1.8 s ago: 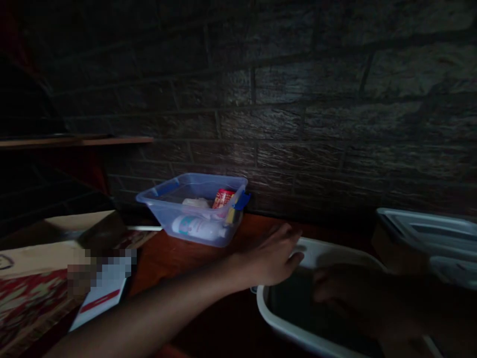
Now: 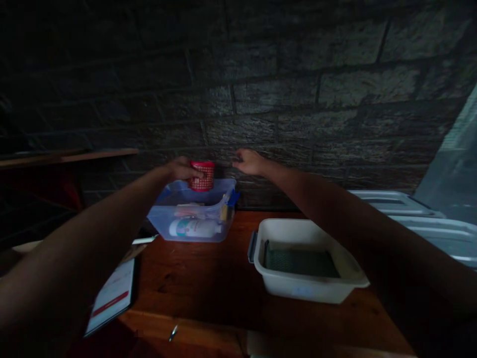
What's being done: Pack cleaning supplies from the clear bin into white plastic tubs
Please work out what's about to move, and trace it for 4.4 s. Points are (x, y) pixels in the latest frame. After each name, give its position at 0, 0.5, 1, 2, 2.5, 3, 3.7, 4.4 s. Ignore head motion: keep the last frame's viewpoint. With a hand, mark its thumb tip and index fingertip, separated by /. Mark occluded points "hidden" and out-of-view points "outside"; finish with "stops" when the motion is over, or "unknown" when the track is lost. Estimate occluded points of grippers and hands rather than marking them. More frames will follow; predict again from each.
red roll pack with white label: (202, 176) (278, 164) (298, 173) (304, 189) (290, 185) (292, 189) stops
left hand: (210, 176)/(204, 175) (279, 160)/(280, 159) (301, 172)/(284, 154) (307, 192)/(303, 174) (281, 175)/(270, 159) (296, 187)/(271, 159) (290, 186)/(273, 160) (290, 186)/(274, 157)
right hand: (233, 164)/(234, 157) (279, 155)/(269, 155) (297, 190)/(304, 149) (314, 173)/(311, 157) (303, 181)/(304, 154) (306, 188)/(306, 163) (303, 194)/(306, 164) (299, 195)/(304, 161)

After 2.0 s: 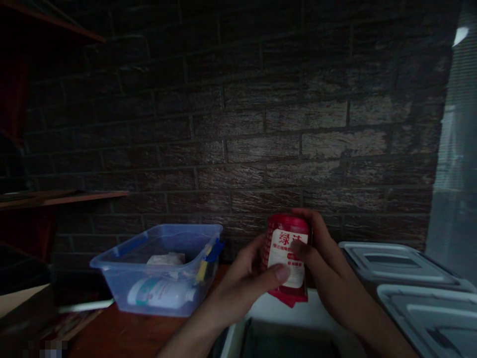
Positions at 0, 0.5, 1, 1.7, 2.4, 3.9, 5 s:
red roll pack with white label: (287, 257) (271, 250) (273, 255) (271, 255) (270, 256) (272, 248) (271, 247)
left hand: (287, 265)/(286, 234) (256, 241)/(250, 214) (273, 258)/(252, 215) (267, 255)/(253, 217) (267, 255)/(253, 215) (252, 240)/(250, 211) (265, 248)/(250, 210)
right hand: (296, 238)/(293, 215) (280, 252)/(286, 211) (288, 258)/(289, 220) (284, 265)/(289, 222) (280, 267)/(286, 220) (278, 260)/(285, 215) (274, 260)/(272, 219)

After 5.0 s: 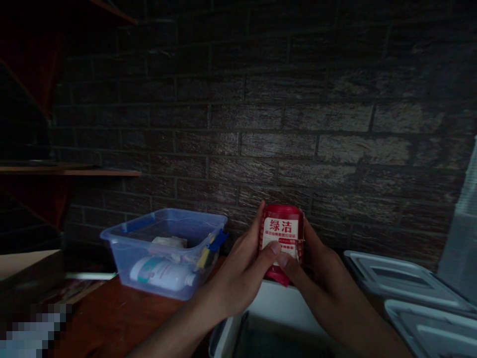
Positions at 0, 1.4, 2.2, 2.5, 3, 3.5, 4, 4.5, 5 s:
red roll pack with white label: (282, 241) (279, 234) (283, 232) (286, 229) (287, 230) (284, 228) (285, 227) (289, 231) (291, 235)
right hand: (285, 254)/(285, 213) (292, 251)/(298, 210) (297, 244)/(299, 211) (305, 236)/(304, 212) (300, 238)/(301, 209) (293, 241)/(300, 207) (296, 239)/(300, 206) (305, 233)/(298, 208) (300, 238)/(298, 213)

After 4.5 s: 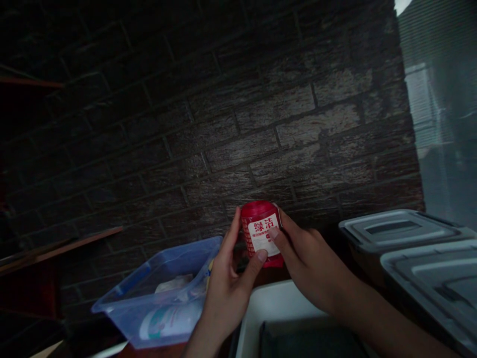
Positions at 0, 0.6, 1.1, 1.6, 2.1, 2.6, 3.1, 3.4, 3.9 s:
red roll pack with white label: (262, 234) (267, 236) (267, 240) (266, 238) (258, 230) (256, 229) (245, 238) (250, 237) (251, 247)
right hand: (275, 231)/(267, 206) (272, 237)/(270, 211) (278, 226)/(267, 221) (268, 246)/(269, 216) (266, 256)/(259, 210) (265, 255)/(265, 204) (267, 257)/(255, 212) (265, 253)/(263, 207) (266, 261)/(262, 212)

